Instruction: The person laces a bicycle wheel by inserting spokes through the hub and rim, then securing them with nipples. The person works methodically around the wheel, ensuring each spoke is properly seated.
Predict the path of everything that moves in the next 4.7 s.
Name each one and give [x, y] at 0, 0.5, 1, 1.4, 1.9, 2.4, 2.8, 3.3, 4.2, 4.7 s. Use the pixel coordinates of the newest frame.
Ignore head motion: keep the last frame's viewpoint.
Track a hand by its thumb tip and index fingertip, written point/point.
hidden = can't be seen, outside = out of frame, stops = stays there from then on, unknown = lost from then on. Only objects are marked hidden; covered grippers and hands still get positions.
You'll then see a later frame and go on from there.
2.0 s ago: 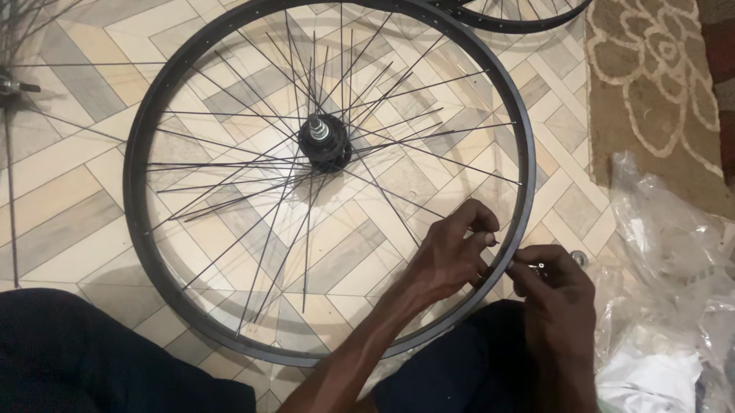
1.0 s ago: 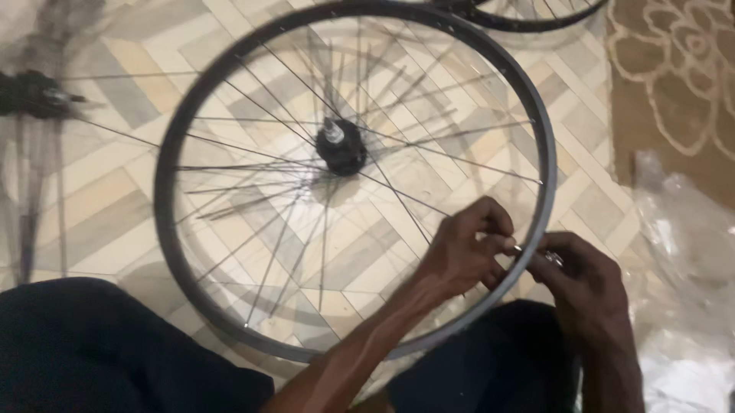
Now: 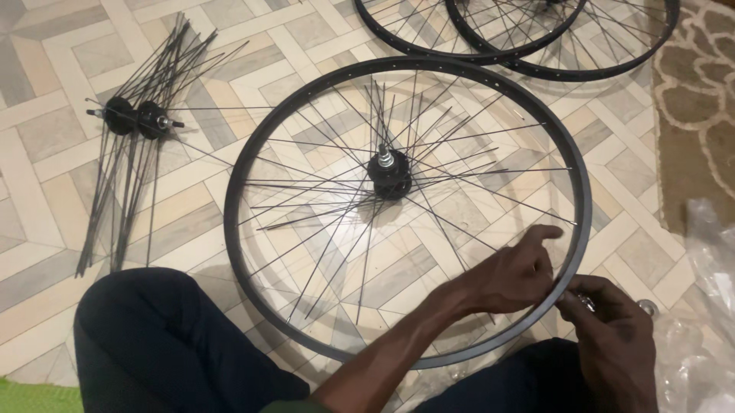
partly laced black bicycle wheel: [397, 193] [400, 191] [402, 188] [405, 187] [407, 185] [411, 183] [411, 182] [404, 181] [394, 189] [393, 190]
left hand: [549, 280]/[548, 241] [551, 270]/[557, 247] [231, 165]/[217, 167] [242, 176]/[247, 174] [246, 180]/[236, 176] [266, 127]/[266, 123] [268, 125]/[269, 122] [353, 152]/[354, 145] [531, 287]/[530, 295] [521, 269]/[516, 279]
right hand: [561, 296]/[561, 286] [565, 297]/[566, 285] [559, 298]/[560, 287] [561, 299]/[565, 290] [563, 298]/[568, 288] [566, 297]/[568, 289] [562, 295]/[563, 290] [560, 292]/[559, 283] [579, 322]/[569, 322] [559, 323]/[563, 313]

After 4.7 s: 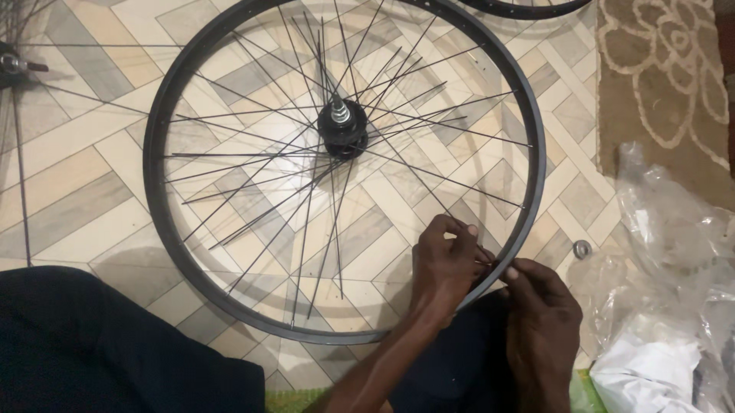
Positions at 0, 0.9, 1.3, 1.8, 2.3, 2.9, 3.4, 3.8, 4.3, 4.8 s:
handful of small silver spoke nipples: hidden [528, 286] [529, 281] [517, 278] [530, 274] [524, 274] [519, 277] [514, 283] stops
left hand: [476, 226]/[472, 236] [475, 224]/[470, 240] [475, 224]/[472, 239] [483, 231]/[445, 198] [499, 242]/[481, 243] [496, 249]/[485, 251] [496, 259]/[486, 251] [493, 248]/[473, 249] [488, 266]/[477, 263] [484, 262]/[470, 260]
right hand: [510, 273]/[512, 263] [502, 281]/[509, 275] [503, 275]/[511, 271] [496, 271]/[498, 264] [505, 267]/[503, 256] [502, 269]/[503, 259] [498, 269]/[500, 259] [491, 276]/[494, 266] stops

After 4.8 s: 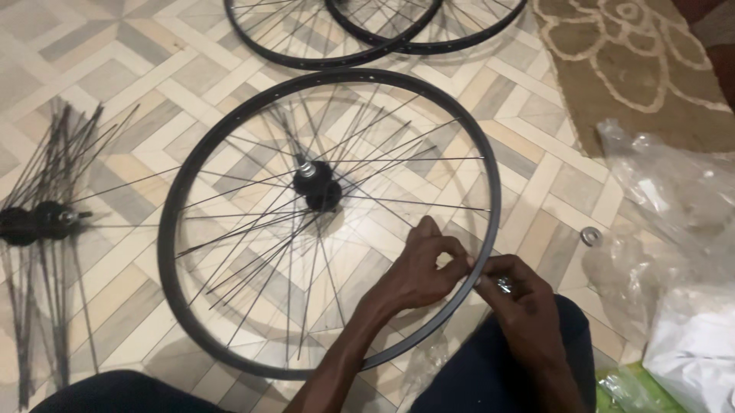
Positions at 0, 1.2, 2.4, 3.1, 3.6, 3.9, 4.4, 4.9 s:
partly laced black bicycle wheel: [323, 203] [328, 204] [338, 203] [330, 206] [330, 204] [328, 204] [318, 203] [318, 202]
handful of small silver spoke nipples: [504, 286] hidden hidden hidden hidden hidden [497, 292] [511, 303]
left hand: [468, 267]/[458, 269] [311, 218]/[284, 185] [310, 223]/[301, 198] [329, 246]/[322, 216] [368, 243]/[356, 233] [401, 248]/[396, 231] [414, 243]/[383, 234] [432, 266]/[438, 254]
right hand: [477, 280]/[478, 274] [481, 243]/[482, 269] [477, 288]/[473, 316] [458, 290]/[463, 322] [472, 273]/[476, 306] [488, 255]/[487, 275] [487, 260]/[484, 259] [519, 285]/[508, 271]

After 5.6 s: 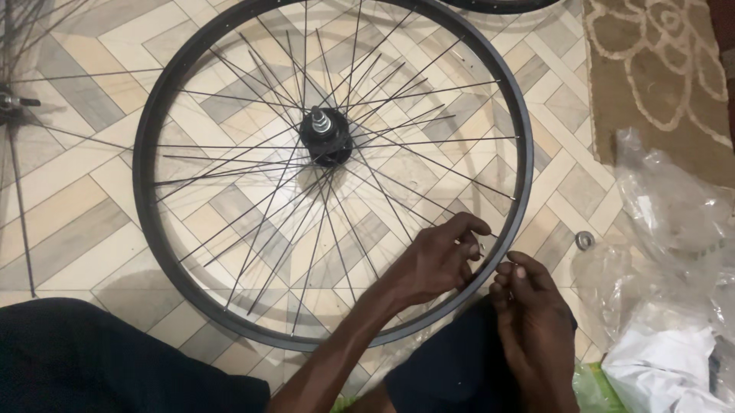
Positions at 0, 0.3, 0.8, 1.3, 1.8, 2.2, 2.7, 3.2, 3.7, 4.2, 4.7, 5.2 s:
handful of small silver spoke nipples: [509, 289] [510, 282] [513, 270] [516, 273] [518, 262] [517, 261] [515, 265] [515, 266] [505, 281] [497, 295] [506, 283] hidden
left hand: [468, 246]/[484, 233] [468, 245]/[483, 233] [468, 247]/[481, 234] [467, 247]/[480, 236] [475, 243]/[484, 225] [497, 237]/[493, 202] [489, 241]/[492, 205] [493, 245]/[500, 201] [483, 241]/[493, 200] [492, 290]/[464, 260] [477, 262]/[483, 238] [474, 239]/[482, 232]
right hand: [521, 269]/[513, 256] [509, 270]/[507, 259] [494, 272]/[503, 263] [492, 271]/[502, 264] [497, 260]/[497, 250] [498, 261]/[496, 248] [495, 265]/[492, 252] [495, 264]/[491, 254] [492, 258]/[490, 249] [509, 278]/[504, 267] [518, 266]/[505, 254] [500, 266]/[504, 260]

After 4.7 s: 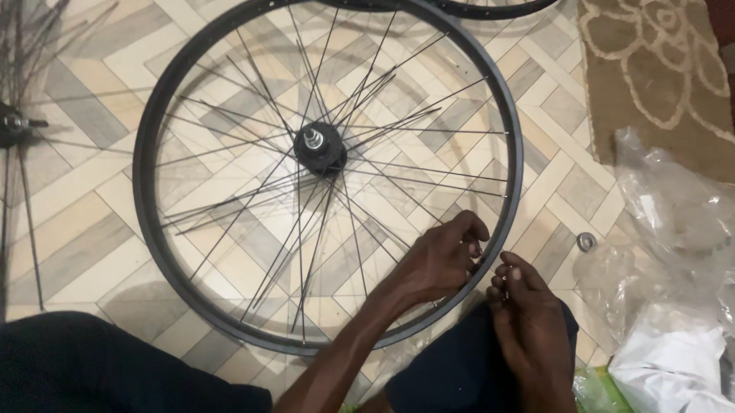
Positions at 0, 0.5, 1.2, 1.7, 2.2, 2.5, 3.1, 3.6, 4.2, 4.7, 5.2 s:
partly laced black bicycle wheel: [324, 162] [324, 160] [324, 159] [331, 160] [339, 160] [341, 159] [344, 157] [345, 155] [344, 158] [353, 154] [355, 151]
left hand: [473, 264]/[479, 241] [468, 242]/[477, 234] [467, 241]/[478, 230] [499, 260]/[488, 220] [493, 243]/[491, 200] [489, 235]/[493, 199] [489, 243]/[497, 197] [321, 159]/[317, 142] [154, 211]/[159, 231] [166, 213]/[169, 216] [155, 156]/[157, 146]
right hand: [515, 267]/[502, 256] [497, 267]/[500, 261] [494, 263]/[500, 258] [498, 260]/[497, 248] [494, 254]/[493, 246] [495, 253]/[493, 245] [496, 255]/[498, 246] [493, 254]/[495, 246] [490, 254]/[489, 249] [495, 260]/[495, 254] [499, 242]/[498, 243]

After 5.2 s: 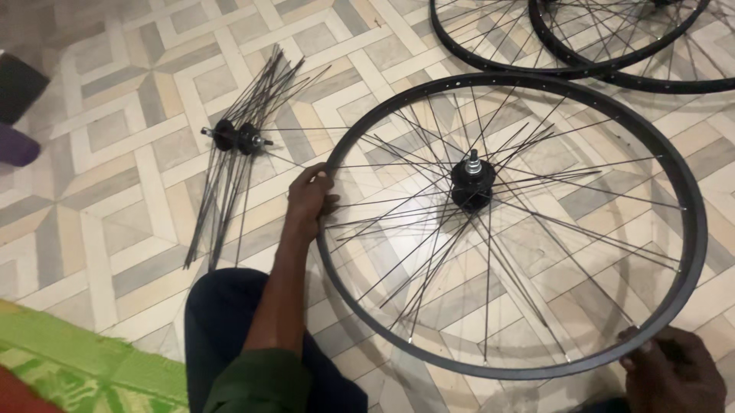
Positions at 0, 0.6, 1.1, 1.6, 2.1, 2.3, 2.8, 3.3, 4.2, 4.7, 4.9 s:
partly laced black bicycle wheel: [488, 203] [487, 204] [486, 204] [489, 203] [470, 194] [469, 194] [477, 200] [479, 202] outside [611, 100] [591, 95]
handful of small silver spoke nipples: hidden hidden hidden hidden hidden hidden [623, 348] [635, 356] [656, 370] outside hidden
left hand: [325, 176]/[327, 169] [330, 149]/[325, 152] [355, 122]/[350, 133] [359, 117]/[355, 121] [419, 149]/[421, 139] [561, 275]/[573, 262] [628, 315]/[633, 287] [629, 321]/[638, 290] unknown
right hand: [642, 339]/[642, 340] [644, 340]/[643, 342] [629, 332]/[632, 330] [631, 340]/[636, 333] [613, 349]/[607, 336] [609, 337]/[614, 331] [625, 343]/[629, 332] [625, 346]/[625, 333] [695, 350]/[670, 342] [682, 301]/[705, 275] [598, 224]/[640, 150]

